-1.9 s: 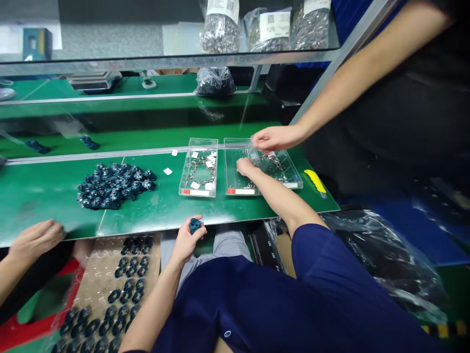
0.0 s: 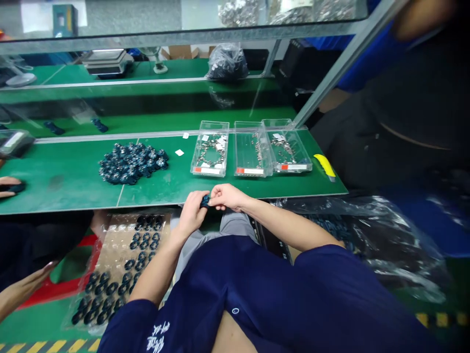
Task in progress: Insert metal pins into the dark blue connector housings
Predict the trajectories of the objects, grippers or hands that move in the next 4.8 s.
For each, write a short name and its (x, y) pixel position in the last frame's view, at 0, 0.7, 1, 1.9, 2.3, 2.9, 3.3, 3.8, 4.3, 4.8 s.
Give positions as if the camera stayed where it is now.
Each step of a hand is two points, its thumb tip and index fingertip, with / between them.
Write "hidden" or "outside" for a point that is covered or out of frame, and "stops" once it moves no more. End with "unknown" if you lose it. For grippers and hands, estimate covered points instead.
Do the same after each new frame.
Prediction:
dark blue connector housing: (206, 201) (217, 197) (215, 194) (195, 194) (197, 194) (198, 196) (188, 196) (182, 194) (182, 192) (185, 195)
left hand: (206, 206)/(212, 195) (225, 200)/(219, 191) (223, 197)/(217, 188) (196, 196)/(196, 183) (201, 198)/(198, 183) (199, 196)/(202, 190) (194, 197)/(191, 187) (191, 194)/(186, 186) (194, 190)/(185, 183) (197, 194)/(187, 186)
right hand: (209, 205)/(213, 200) (287, 148)/(288, 148) unknown

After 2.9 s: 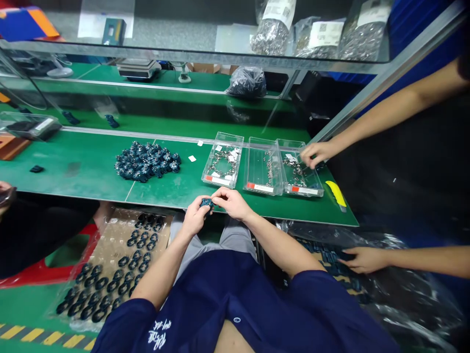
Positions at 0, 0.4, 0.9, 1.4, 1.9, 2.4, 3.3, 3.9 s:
dark blue connector housing: (206, 204) (196, 203) (191, 200) (192, 198) (194, 202) (204, 198) (205, 202) (173, 200)
left hand: (208, 205)/(211, 199) (202, 205)/(200, 194) (200, 201)/(196, 192) (205, 198)/(196, 190) (207, 203)/(198, 193) (208, 201)/(206, 189) (211, 206)/(212, 197) (175, 199)/(176, 192)
right hand: (214, 196)/(213, 197) (224, 160)/(221, 160) (217, 166)/(220, 166) (204, 194)/(204, 197) (210, 200)/(207, 201) (217, 198)/(215, 201) (214, 200)/(212, 204) (191, 200)/(194, 194)

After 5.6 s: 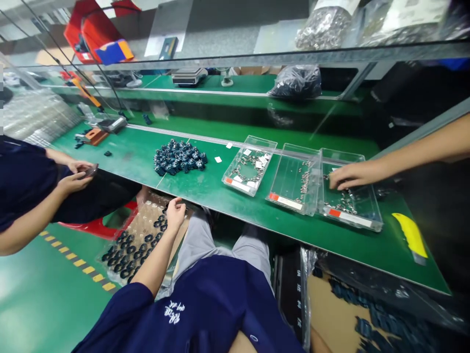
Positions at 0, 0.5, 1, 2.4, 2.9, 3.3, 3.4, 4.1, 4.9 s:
dark blue connector housing: hidden hidden (277, 233) (235, 215) (230, 214) (225, 210) (219, 204) (213, 209) (217, 205)
left hand: (184, 204)/(180, 198) (189, 206)/(189, 203) (233, 224)/(235, 204) (241, 221)/(238, 211) (235, 220)/(235, 211) (229, 214)/(228, 205) (227, 208)/(226, 200) (220, 213)/(219, 208) (223, 211)/(220, 197)

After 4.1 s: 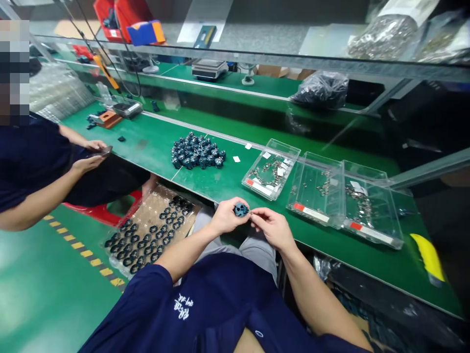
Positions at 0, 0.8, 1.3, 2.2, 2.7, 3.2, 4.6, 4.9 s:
dark blue connector housing: (241, 210) (244, 206) (247, 209) (258, 213) (267, 207) (256, 204) (243, 209) (245, 211)
left hand: (249, 215)/(247, 209) (250, 213)/(247, 199) (245, 212)/(251, 203) (257, 215)/(264, 206) (274, 214)/(269, 202) (265, 210)/(263, 200) (243, 216)/(250, 206) (249, 220)/(252, 211)
right hand: (250, 216)/(248, 214) (259, 214)/(256, 212) (254, 214)/(251, 216) (262, 216)/(268, 217) (362, 205)/(359, 206) unknown

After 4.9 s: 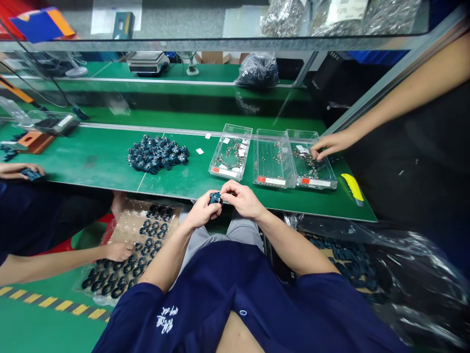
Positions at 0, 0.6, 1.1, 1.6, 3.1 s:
dark blue connector housing: (215, 198) (208, 197) (198, 198) (192, 194) (214, 195)
left hand: (220, 205)/(221, 196) (213, 201)/(216, 194) (204, 200)/(205, 192) (201, 197)/(198, 189) (219, 199)/(219, 189)
right hand: (222, 195)/(221, 197) (235, 158)/(232, 160) (223, 151)/(225, 152) unknown

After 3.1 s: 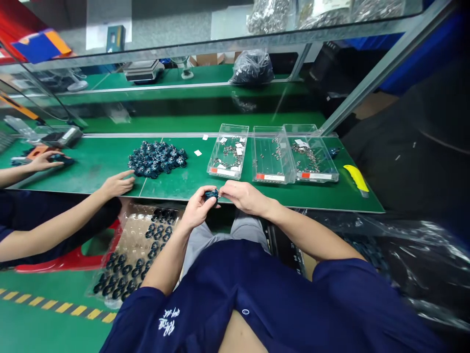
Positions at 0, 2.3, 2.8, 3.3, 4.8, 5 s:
dark blue connector housing: hidden hidden hidden (355, 242) (220, 189) (213, 186)
left hand: (216, 198)/(216, 189) (143, 198)/(132, 193) (175, 214)/(170, 210) (219, 210)/(219, 207) (225, 193)/(223, 183) (219, 190)/(217, 180)

